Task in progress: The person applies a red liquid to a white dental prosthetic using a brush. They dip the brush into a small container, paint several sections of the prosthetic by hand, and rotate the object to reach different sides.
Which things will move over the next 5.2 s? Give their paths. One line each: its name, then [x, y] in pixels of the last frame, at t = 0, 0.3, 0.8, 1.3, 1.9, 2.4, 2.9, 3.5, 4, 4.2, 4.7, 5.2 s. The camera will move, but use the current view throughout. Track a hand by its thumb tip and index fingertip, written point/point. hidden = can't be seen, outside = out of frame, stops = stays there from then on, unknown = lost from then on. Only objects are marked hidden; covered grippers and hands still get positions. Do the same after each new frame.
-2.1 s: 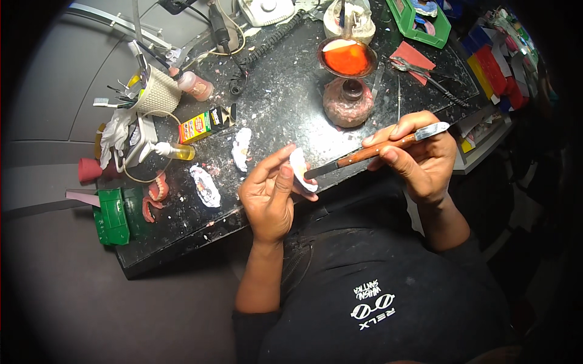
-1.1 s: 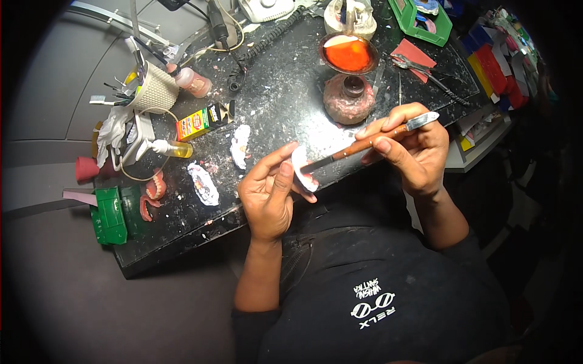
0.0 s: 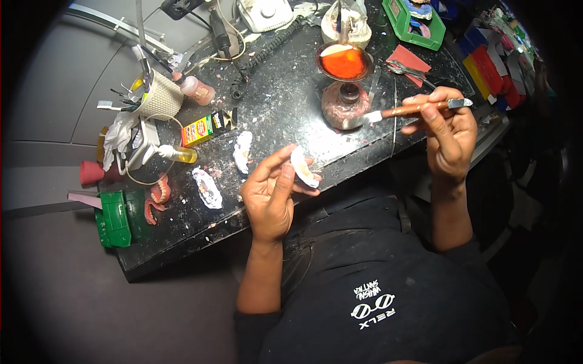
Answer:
white dental cast with pink wax: [303, 168] [304, 169] [301, 168] [301, 169] [295, 171] [304, 159] [297, 161] [278, 170] [306, 163] [307, 161] [293, 160] [279, 152]
wooden-handled wax knife: [410, 110] [377, 158] [377, 158] [373, 156] [411, 96] [412, 96] [404, 94] [393, 92] stops
round wax-covered spirit burner: [346, 106] [346, 106] [346, 106] [346, 106] [346, 106] [346, 106] [347, 104] [335, 119] stops
left hand: [285, 163]/[290, 142] [290, 164]/[292, 144] [286, 162]/[290, 142] [284, 162]/[290, 142] [278, 164]/[290, 141] [316, 183]/[298, 134] [279, 170]/[291, 139] [248, 161]/[269, 155] [304, 174]/[291, 141] [308, 171]/[292, 140] [289, 168]/[290, 147] [278, 157]/[280, 138]
right hand: [426, 107]/[428, 94] [382, 157]/[392, 140] [381, 159]/[390, 144] [375, 159]/[385, 141] [436, 94]/[435, 83] [421, 78]/[420, 75] [373, 107]/[379, 83] [346, 158]/[355, 135] [331, 170]/[319, 166] [331, 170]/[320, 169] [354, 169]/[352, 164] [401, 136]/[401, 131]

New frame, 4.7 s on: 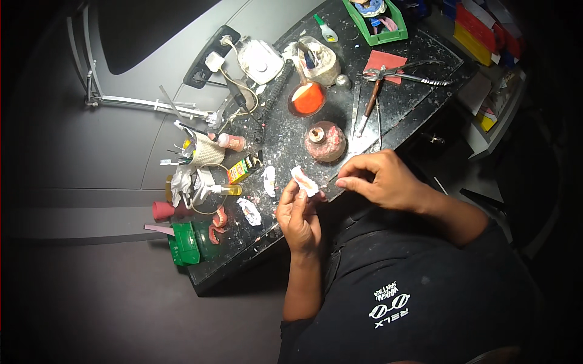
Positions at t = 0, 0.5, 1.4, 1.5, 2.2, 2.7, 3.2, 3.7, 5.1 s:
white dental cast with pink wax: [304, 181] [293, 177] [262, 165] [261, 164] [259, 157] [257, 161] [274, 148] [289, 142] [284, 154]
left hand: [301, 188]/[301, 171] [291, 181]/[294, 166] [261, 168]/[257, 156] [260, 166]/[256, 152] [243, 164]/[264, 145] [234, 163]/[255, 149] [262, 156]/[262, 135] [285, 152]/[276, 131] [281, 169]/[275, 140]
right hand: [343, 179]/[345, 175] [378, 139]/[381, 135] [329, 169]/[337, 140] [329, 172]/[335, 138] [401, 99]/[411, 85] [395, 100]/[403, 83] [396, 102]/[403, 84] stops

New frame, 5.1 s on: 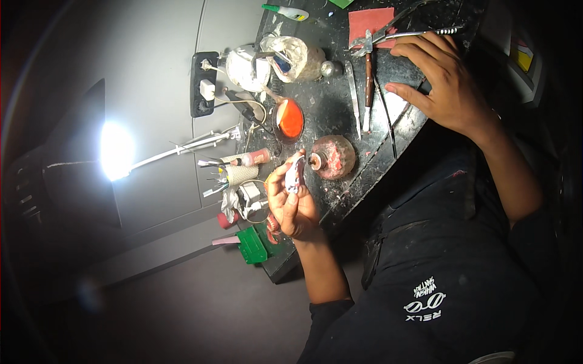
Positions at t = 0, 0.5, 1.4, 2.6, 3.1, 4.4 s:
white dental cast with pink wax: [294, 174] [290, 175] [289, 164] [295, 168] [294, 166] [316, 199]
wooden-handled wax knife: [369, 86] [369, 86] [369, 86] [369, 86] [369, 86] [374, 52]
left hand: [292, 193]/[283, 160] [278, 186]/[285, 172] [289, 168]/[278, 164] [296, 169]/[284, 167] [297, 168]/[287, 165] [307, 207]/[313, 191]
right hand: [399, 81]/[397, 49] [399, 78]/[398, 48] [400, 79]/[397, 48] [400, 80]/[398, 50] [401, 78]/[398, 49] [378, 33]/[383, 14]

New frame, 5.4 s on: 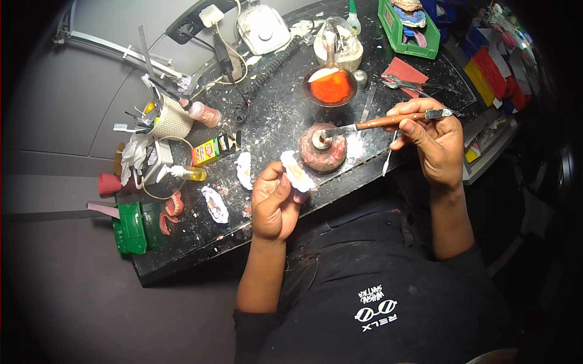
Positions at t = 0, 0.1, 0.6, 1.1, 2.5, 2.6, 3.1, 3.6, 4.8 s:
wooden-handled wax knife: [387, 121] [386, 120] [387, 118] [385, 118] [360, 150] [360, 151] [361, 155] [362, 152] [392, 112]
left hand: [281, 174]/[289, 160] [283, 175]/[291, 161] [286, 176]/[297, 164] stops
right hand: [404, 120]/[401, 106] [403, 119]/[400, 105] [405, 116]/[400, 101] [404, 114]/[399, 100] [373, 149]/[371, 133] [373, 148]/[370, 132] [370, 152]/[370, 136] [365, 158]/[366, 139] [410, 108]/[408, 95]

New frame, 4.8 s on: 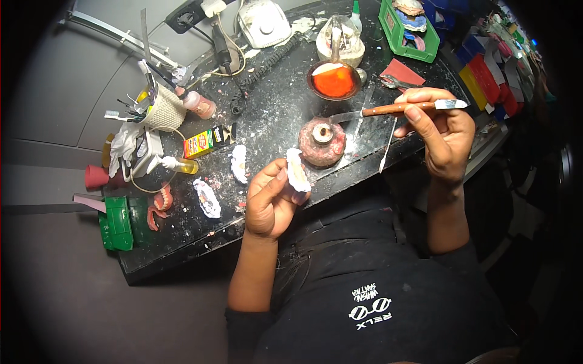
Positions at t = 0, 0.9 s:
wooden-handled wax knife: [397, 108] [410, 90]
right hand: [412, 106]/[411, 94] [423, 94]/[422, 77]

